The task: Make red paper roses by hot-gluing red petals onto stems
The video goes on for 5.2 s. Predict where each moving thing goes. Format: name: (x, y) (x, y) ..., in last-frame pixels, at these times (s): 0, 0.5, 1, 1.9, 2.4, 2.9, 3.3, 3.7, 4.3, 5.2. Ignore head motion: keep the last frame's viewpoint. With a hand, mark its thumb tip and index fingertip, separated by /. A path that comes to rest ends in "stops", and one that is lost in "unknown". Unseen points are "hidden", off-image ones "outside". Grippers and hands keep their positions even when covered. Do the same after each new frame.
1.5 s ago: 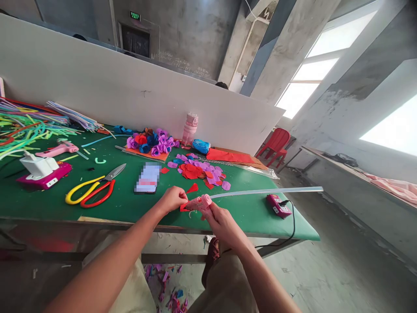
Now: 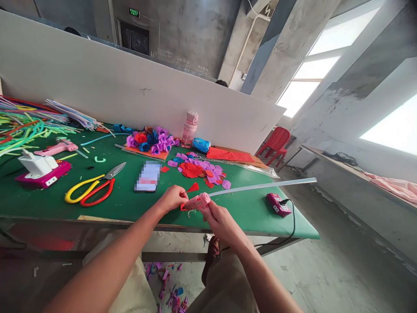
pink hot glue gun: (199, 202) (198, 201) (199, 201) (202, 201) (205, 201) (209, 200) (201, 201) (200, 202) (204, 202) (210, 201)
right hand: (202, 207)/(203, 215) (202, 207)/(203, 215) (203, 206)/(204, 214) (205, 206)/(207, 214) (208, 206)/(212, 215) (212, 206)/(212, 213) (204, 206)/(204, 214) (204, 208)/(204, 215) (207, 208)/(207, 215) (214, 206)/(213, 214)

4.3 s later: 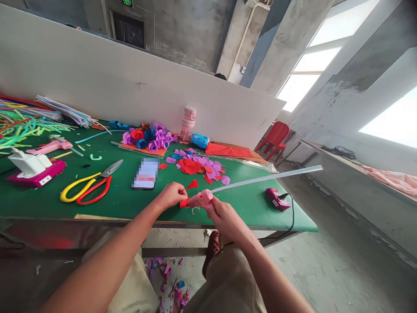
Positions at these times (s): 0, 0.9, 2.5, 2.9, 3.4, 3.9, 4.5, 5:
pink hot glue gun: (203, 198) (209, 197) (235, 195) stops
red paper rosebud on stem: (193, 184) (193, 185) (192, 180) (184, 169) (188, 169) (190, 165) (193, 170) (197, 173)
red paper petal: (184, 203) (185, 203) (187, 199) (185, 189) (190, 189) (203, 176) (209, 173) (210, 175)
left hand: (186, 198)/(186, 201) (186, 197)/(186, 200) (193, 193)/(187, 194) (187, 182)/(183, 184) (192, 182)/(189, 183) (190, 177)/(186, 178) (197, 184)/(193, 183) (199, 186)/(195, 188)
right hand: (206, 204)/(206, 211) (213, 202)/(212, 210) (236, 193)/(231, 199) (233, 183)/(235, 189) (193, 186)/(188, 192) (207, 176)/(202, 181) (214, 175)/(209, 183) (214, 178)/(214, 185)

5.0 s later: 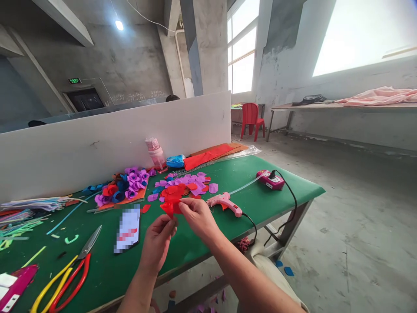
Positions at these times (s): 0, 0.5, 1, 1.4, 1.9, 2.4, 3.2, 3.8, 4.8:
red paper rosebud on stem: (167, 208) (172, 209) (177, 211) (171, 208) (172, 208) (173, 208) (172, 207) (166, 207) (157, 212)
left hand: (174, 221)/(173, 224) (173, 222)/(174, 225) (171, 223)/(174, 223) (171, 222)/(173, 221) (173, 222)/(174, 221) (173, 221)/(175, 222) (173, 221)/(175, 221) (169, 219)/(173, 217) (157, 218)/(160, 210)
right hand: (182, 206)/(185, 214) (177, 204)/(176, 217) (178, 202)/(171, 210) (179, 202)/(175, 212) (178, 204)/(172, 212) (176, 204)/(171, 212) (177, 203)/(172, 213) (166, 219)/(167, 213) (160, 222)/(164, 213)

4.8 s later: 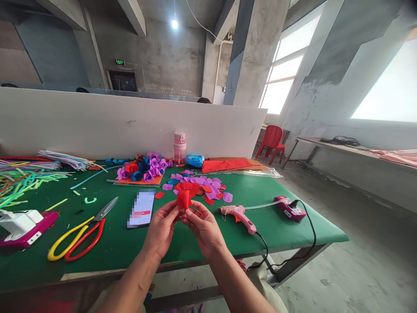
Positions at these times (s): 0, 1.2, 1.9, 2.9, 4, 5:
red paper rosebud on stem: (183, 200) (186, 198) (186, 198) (184, 198) (186, 195) (190, 206)
left hand: (183, 205)/(185, 199) (187, 208)/(187, 206) (185, 206)/(185, 205) (185, 206)/(184, 206) (183, 206)/(183, 205) (187, 217)/(186, 211)

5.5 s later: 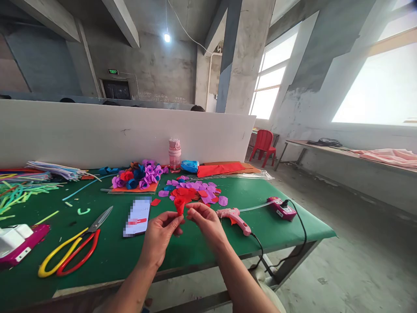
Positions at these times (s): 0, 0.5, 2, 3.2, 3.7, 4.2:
pink hot glue gun: (234, 216) (234, 216) (220, 200) (197, 206) stops
red paper rosebud on stem: (180, 204) (180, 205) (170, 200) stops
left hand: (184, 216)/(183, 217) (186, 217)/(184, 218) (175, 211)/(173, 214) stops
right hand: (190, 210)/(187, 207) (182, 213)/(179, 214) (222, 206)/(221, 209) (198, 219)/(195, 206) (197, 219)/(194, 209) (197, 220)/(195, 205)

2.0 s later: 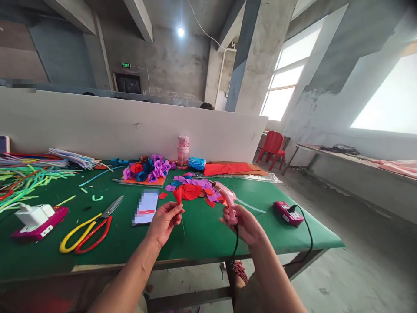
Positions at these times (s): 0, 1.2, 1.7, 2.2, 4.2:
pink hot glue gun: (227, 198) (205, 202) (205, 202) (204, 202) hidden
right hand: (229, 204)/(227, 207) (206, 214)/(203, 202) (206, 215)/(202, 205) (205, 215)/(203, 200) unknown

